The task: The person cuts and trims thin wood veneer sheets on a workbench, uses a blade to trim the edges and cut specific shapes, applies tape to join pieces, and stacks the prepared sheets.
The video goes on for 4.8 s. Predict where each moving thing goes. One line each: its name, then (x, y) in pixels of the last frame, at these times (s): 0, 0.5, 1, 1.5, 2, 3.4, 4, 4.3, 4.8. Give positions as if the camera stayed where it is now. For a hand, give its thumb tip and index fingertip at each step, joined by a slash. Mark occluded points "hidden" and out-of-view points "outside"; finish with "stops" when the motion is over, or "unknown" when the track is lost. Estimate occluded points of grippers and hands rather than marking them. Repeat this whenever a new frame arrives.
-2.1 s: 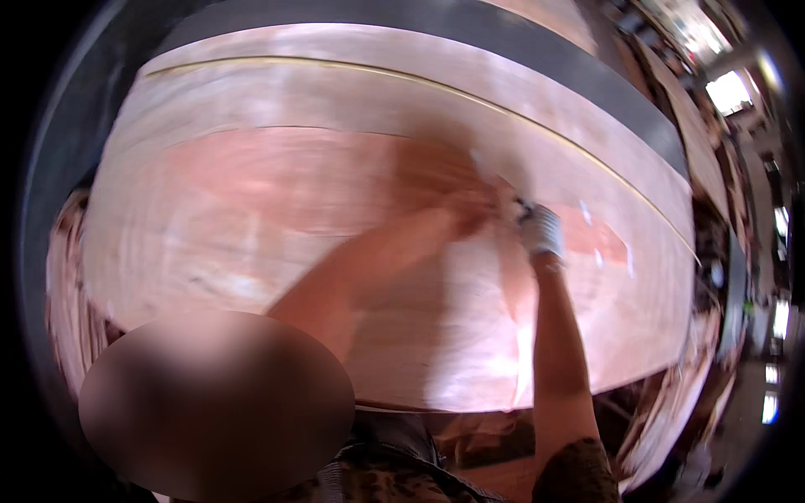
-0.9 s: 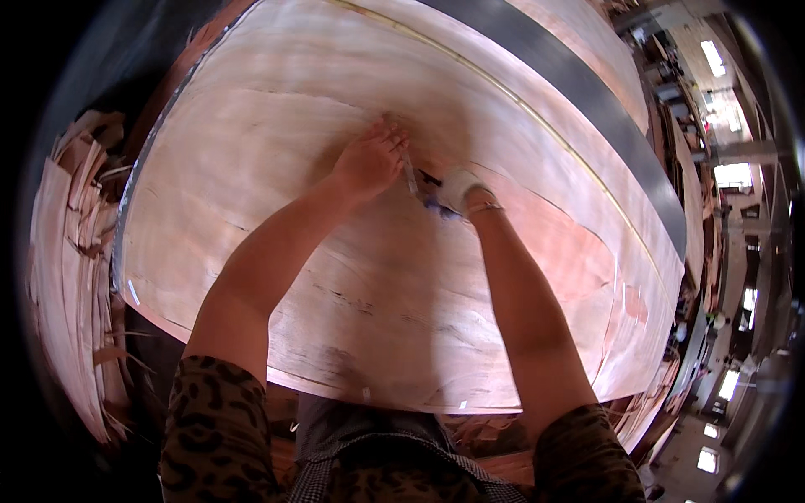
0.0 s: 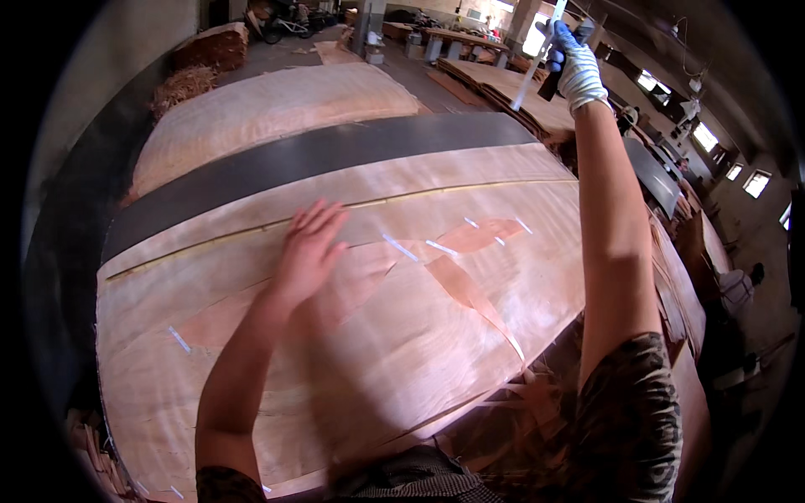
black utility knife: (563, 63) (531, 200) (386, 349) (304, 350) (398, 289) (231, 336) (187, 332) (287, 446) outside
long white tape strip: (537, 57) (538, 129) (353, 334) (296, 356) (387, 295) (211, 335) (173, 337) (166, 339) (160, 336)
left hand: (339, 243)/(343, 213) (552, 118)/(548, 135) (290, 279)/(305, 274) (279, 364)/(279, 343) (355, 327)/(354, 314) (173, 353)/(165, 338) (171, 345)/(167, 327) (163, 338)/(162, 326) (188, 473)/(180, 456)
right hand: (555, 25)/(546, 29) (514, 173)/(504, 172) (368, 347)/(363, 347) (296, 348)/(309, 345) (383, 293)/(390, 297) (211, 334)/(225, 338) (187, 342)/(194, 332) (282, 452)/(287, 446) outside

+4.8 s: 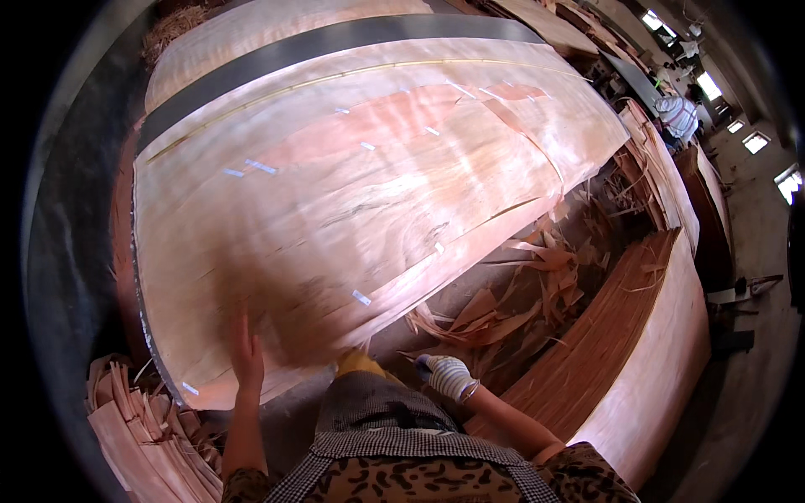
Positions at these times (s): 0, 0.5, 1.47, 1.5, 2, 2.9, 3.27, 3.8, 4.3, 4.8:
black utility knife: (420, 363) (271, 377) (255, 341) (252, 338) hidden hidden hidden hidden (109, 325) (174, 500)
long bamboo stick: (358, 72) (358, 72) (358, 72) (358, 72) (358, 72) (165, 184) (146, 163) (148, 275) (124, 310) outside
large veneer sheet with taped reddish patch: (390, 163) (390, 163) (390, 163) (390, 163) (390, 163) (390, 163) (248, 160) (176, 130) (184, 184) (238, 439)
left hand: (254, 335)/(245, 313) (220, 425)/(213, 407) (128, 346)/(129, 333) (126, 338)/(128, 326) (163, 174)/(167, 160) (145, 216)/(153, 205) (169, 173)/(171, 168) (139, 150)/(146, 153) (158, 201)/(159, 205) (200, 348)/(198, 349)
right hand: (418, 369)/(418, 363) (270, 377)/(277, 372) (260, 353)/(258, 338) (256, 350)/(254, 337) (170, 318)/(170, 310) (124, 338)/(131, 337) (115, 332)/(120, 333) (118, 306)/(119, 311) (119, 312)/(119, 315) outside/(188, 498)

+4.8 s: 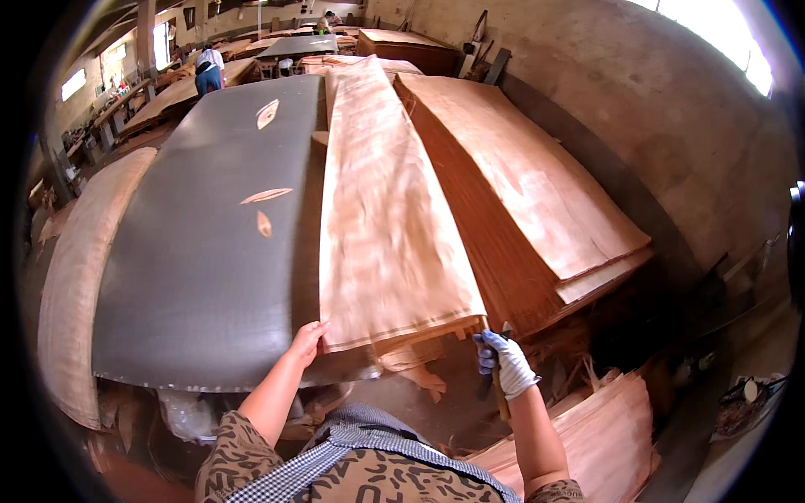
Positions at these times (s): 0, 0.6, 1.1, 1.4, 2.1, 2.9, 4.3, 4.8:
black utility knife: (491, 371) (640, 306) (681, 238) (679, 226) (655, 237) (633, 247) (621, 259) (621, 276)
long bamboo stick: (485, 327) (636, 292) (678, 242) hidden hidden hidden (628, 276) (618, 259)
large veneer sheet with taped reddish patch: (390, 201) (517, 187) (552, 185) (562, 182) (540, 184) (542, 186) (548, 230) (562, 221)
thin pointed veneer offcuts: hidden (444, 121) (498, 122) (514, 129) (514, 158) (505, 157) hidden hidden
left hand: (326, 323)/(326, 330) (506, 295)/(506, 301) (583, 286)/(591, 305) (537, 294)/(541, 293) (552, 283)/(546, 278) (521, 288)/(510, 288) (524, 293)/(523, 299) (528, 292)/(532, 301)
right hand: (485, 333)/(476, 341) (637, 285)/(631, 293) (673, 233)/(674, 243) (673, 220)/(675, 227) (640, 234)/(642, 238) (627, 245)/(627, 248) (618, 258)/(616, 256) (624, 270)/(622, 268)

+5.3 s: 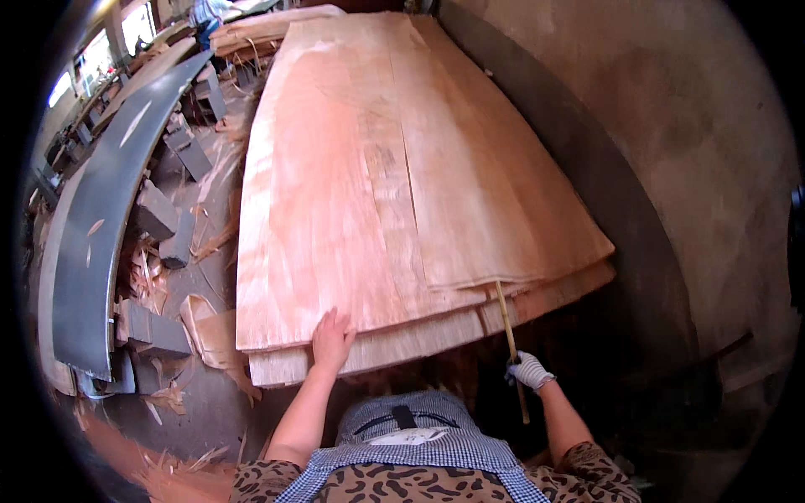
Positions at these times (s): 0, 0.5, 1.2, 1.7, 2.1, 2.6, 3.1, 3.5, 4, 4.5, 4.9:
black utility knife: (513, 368) (573, 312) (608, 285) hidden hidden hidden hidden hidden (540, 277) (366, 295) (203, 325)
long bamboo stick: (503, 308) (559, 290) (547, 169) (488, 174) (485, 170) (488, 179) (490, 183) (477, 147) (475, 120) (337, 156) (237, 155)
large veneer sheet with taped reddish patch: (396, 170) (433, 158) (474, 153) (451, 155) stops
thin pointed veneer offcuts: hidden (394, 126) (394, 126) (395, 127) (387, 122) (392, 128) (384, 132) (301, 159) (238, 448) (237, 451) hidden
left hand: (351, 331)/(347, 318) (336, 338)/(330, 328) (360, 261)/(353, 261) (458, 174)/(452, 163) (409, 153)/(401, 151) (446, 143)/(449, 128) (418, 130)/(416, 131) (283, 174)/(280, 177) (189, 442)/(188, 445) (197, 441)/(184, 437) (220, 464)/(214, 460)
right hand: (510, 371)/(510, 370) (569, 310)/(573, 310) (602, 282)/(606, 282) (532, 299)/(541, 291) (530, 295)/(538, 288) (531, 303)/(541, 293) (534, 313)/(543, 302) (530, 300)/(539, 291) (533, 278)/(537, 277) (351, 292)/(357, 294) (220, 294)/(223, 298)

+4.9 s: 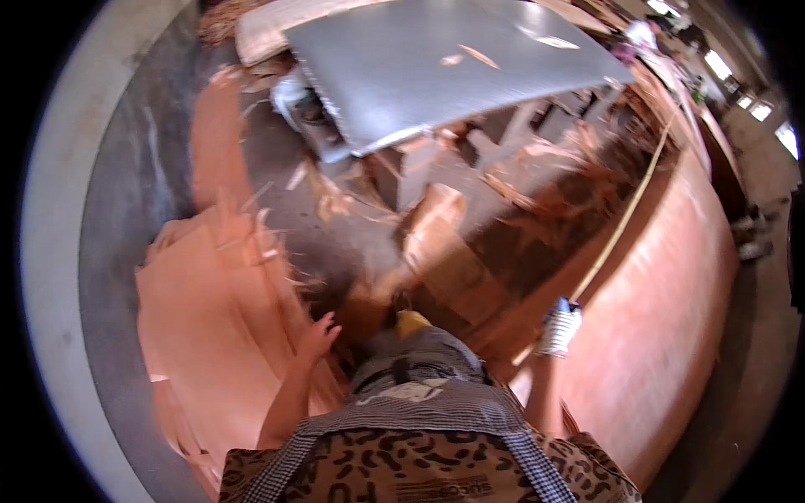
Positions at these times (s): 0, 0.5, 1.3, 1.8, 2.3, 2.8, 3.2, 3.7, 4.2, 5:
black utility knife: (525, 302) (397, 132) (283, 71) (233, 49) (253, 51) (252, 39) (241, 54) (252, 76) (249, 63) (232, 58)
long bamboo stick: (625, 220) (474, 74) (357, 39) (284, 25) (272, 25) (282, 20) (276, 29) (270, 33) (270, 33) (236, 57)
large pale veneer sheet with cracks: (283, 19) (283, 19) (283, 19) (283, 19) (283, 19) (283, 19) (283, 19) (280, 40) (280, 30) (283, 21)
left hand: (332, 333)/(326, 318) (285, 234)/(283, 232) (221, 95)/(223, 104) (186, 80)/(186, 87) (209, 47)/(209, 52) (210, 48)/(209, 52) (224, 40)/(224, 42) (213, 52)/(215, 54) (228, 46)/(230, 48) (242, 22)/(243, 25)
right hand: (557, 305)/(557, 312) (401, 120)/(402, 125) (286, 57)/(289, 62) (230, 46)/(232, 47) (256, 45)/(258, 47) (251, 38)/(252, 39) (241, 53)/(243, 55) (252, 74)/(253, 77) (248, 61)/(250, 63) (231, 56)/(232, 58)

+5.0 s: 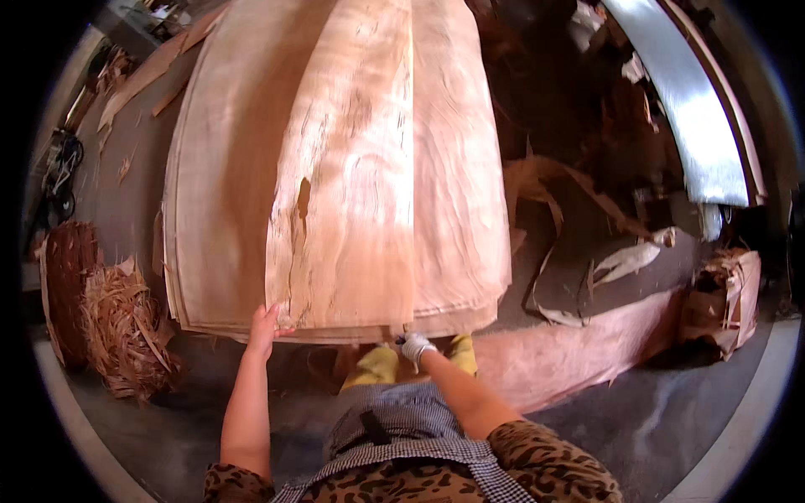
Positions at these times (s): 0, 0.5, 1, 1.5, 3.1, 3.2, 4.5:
black utility knife: (404, 341) (411, 361) (510, 360) (627, 389) (745, 206) (744, 208) (730, 211)
long bamboo stick: (406, 329) (411, 331) (512, 307) (626, 383) hidden hidden (726, 200)
large pale veneer sheet with cracks: (352, 163) (298, 146) (298, 126) (475, 164) (707, 111) (704, 113) (702, 96)
left hand: (274, 306)/(280, 303) (272, 325)/(278, 324) (245, 333)/(260, 320) (367, 347)/(374, 343) (684, 209)/(684, 211) (683, 211)/(683, 212) (667, 191)/(664, 193)
right hand: (396, 344)/(397, 341) (400, 333)/(407, 331) (499, 325)/(504, 328) (635, 358)/(631, 360) (740, 200)/(742, 204) (739, 200)/(741, 204) (729, 207)/(729, 211)

